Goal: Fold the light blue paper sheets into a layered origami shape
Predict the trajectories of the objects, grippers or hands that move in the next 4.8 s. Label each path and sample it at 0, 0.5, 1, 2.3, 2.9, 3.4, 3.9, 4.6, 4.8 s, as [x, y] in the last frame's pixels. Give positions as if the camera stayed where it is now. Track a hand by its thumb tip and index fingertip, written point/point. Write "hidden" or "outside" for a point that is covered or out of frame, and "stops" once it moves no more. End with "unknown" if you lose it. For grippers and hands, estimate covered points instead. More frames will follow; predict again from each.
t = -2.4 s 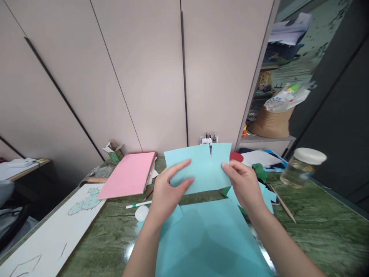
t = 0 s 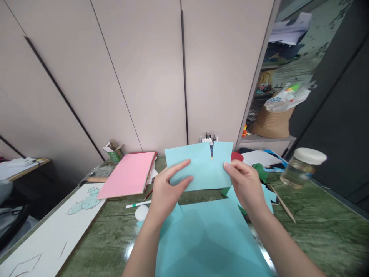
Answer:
light blue paper square with diagonal crease: [189, 167] [188, 166] [182, 161] [162, 154] [169, 154] [173, 156] [176, 158] [176, 222] [177, 236]
narrow light blue paper strip: [222, 164] [223, 163] [217, 159] [222, 173] hidden hidden hidden [258, 189] [258, 189]
light blue rectangular paper sheet: [236, 197] [236, 197] [236, 197] [236, 197] [236, 197] [239, 190] [243, 182] hidden hidden
left hand: [191, 176]/[189, 161] [189, 174]/[188, 160] [185, 171]/[185, 162] [172, 164]/[164, 150] [177, 166]/[169, 152] [179, 168]/[174, 154] [181, 170]/[176, 154] [173, 202]/[184, 200] [167, 190]/[174, 190]
right hand: [224, 164]/[228, 176] [225, 163]/[228, 175] [217, 169]/[216, 172] [225, 177]/[226, 173] unknown

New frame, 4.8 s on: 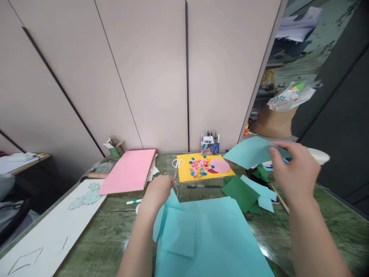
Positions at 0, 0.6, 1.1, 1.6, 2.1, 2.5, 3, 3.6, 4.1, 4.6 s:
light blue rectangular paper sheet: [254, 152] [221, 195] [214, 189] [211, 190] [210, 172] [217, 197] [211, 175] [217, 185] [210, 180] [208, 180]
left hand: [168, 188]/[175, 187] [206, 188]/[206, 163] [196, 172]/[192, 160] [199, 178]/[198, 163] [194, 176]/[190, 161] [200, 182]/[199, 169] [194, 171]/[191, 164] [201, 190]/[204, 166] [199, 179]/[192, 152] [197, 177]/[190, 151]
right hand: [273, 149]/[271, 145] [226, 179]/[221, 176] [230, 170]/[229, 159] [224, 172]/[223, 166] [232, 167]/[233, 165] [225, 173]/[226, 174] [229, 169]/[231, 170] [231, 167]/[235, 169] [225, 178]/[212, 160] [222, 180]/[211, 160]

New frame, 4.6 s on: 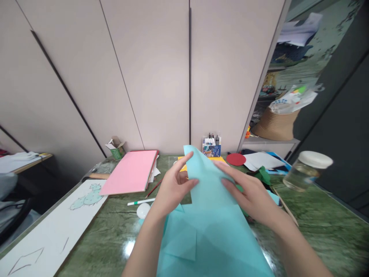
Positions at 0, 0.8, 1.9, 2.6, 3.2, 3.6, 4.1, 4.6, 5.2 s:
light blue paper square with diagonal crease: [181, 235] [181, 235] [181, 235] [181, 235] [181, 235] [181, 235] [181, 235] [170, 227] [175, 217]
light blue rectangular paper sheet: [211, 182] [214, 177] [221, 171] [226, 172] [227, 174] [224, 168] [229, 188] [225, 224] [226, 236]
left hand: [199, 179]/[193, 153] [200, 178]/[191, 152] [221, 193]/[217, 167] [224, 198]/[226, 171] [225, 198]/[228, 173] [220, 190]/[222, 171] [212, 202]/[214, 174] [195, 252]/[195, 228] [218, 256]/[215, 229]
right hand: [225, 182]/[214, 162] [237, 186]/[233, 190] [220, 174]/[221, 175] [223, 172]/[222, 171] [227, 171]/[225, 166] [228, 172]/[237, 155] [234, 190]/[239, 170] [229, 220]/[236, 199] [228, 228]/[231, 203]

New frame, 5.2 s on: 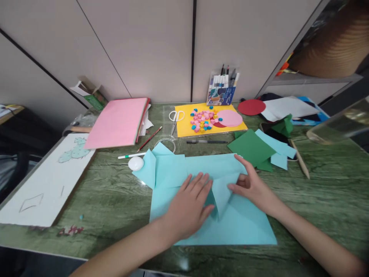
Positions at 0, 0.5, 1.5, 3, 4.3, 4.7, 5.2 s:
light blue rectangular paper sheet: [224, 189] [221, 193] [215, 192] [209, 187] stops
left hand: [213, 206]/[213, 182] [211, 210]/[212, 185] [206, 213]/[202, 175] [206, 204]/[200, 175] [205, 204]/[200, 175] [207, 207]/[200, 175] [207, 208]/[199, 175]
right hand: [229, 182]/[234, 157] [235, 205]/[229, 205] [215, 220]/[202, 194] [207, 203]/[201, 181] [208, 201]/[201, 179] [206, 204]/[201, 181] [206, 205]/[201, 180]

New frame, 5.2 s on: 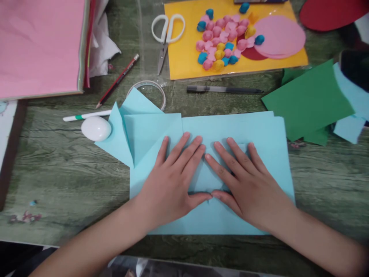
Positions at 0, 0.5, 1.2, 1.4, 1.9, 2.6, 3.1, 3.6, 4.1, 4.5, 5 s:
left hand: [212, 195]/[204, 148] [209, 192]/[204, 164] [205, 200]/[210, 171] [202, 199]/[210, 170] [199, 189]/[209, 170] [201, 190]/[208, 170] [211, 194]/[205, 168] [214, 196]/[206, 167] [213, 195]/[206, 156] [214, 195]/[203, 152] [214, 195]/[205, 154]

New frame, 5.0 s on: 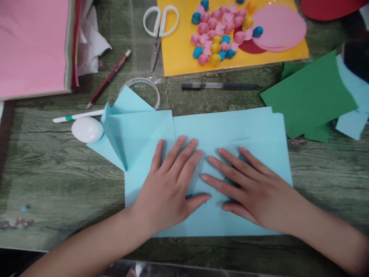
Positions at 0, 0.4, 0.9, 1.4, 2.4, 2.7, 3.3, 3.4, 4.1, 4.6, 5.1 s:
left hand: [212, 196]/[202, 154] [212, 197]/[201, 154] [215, 206]/[201, 154] [213, 198]/[201, 154] unknown

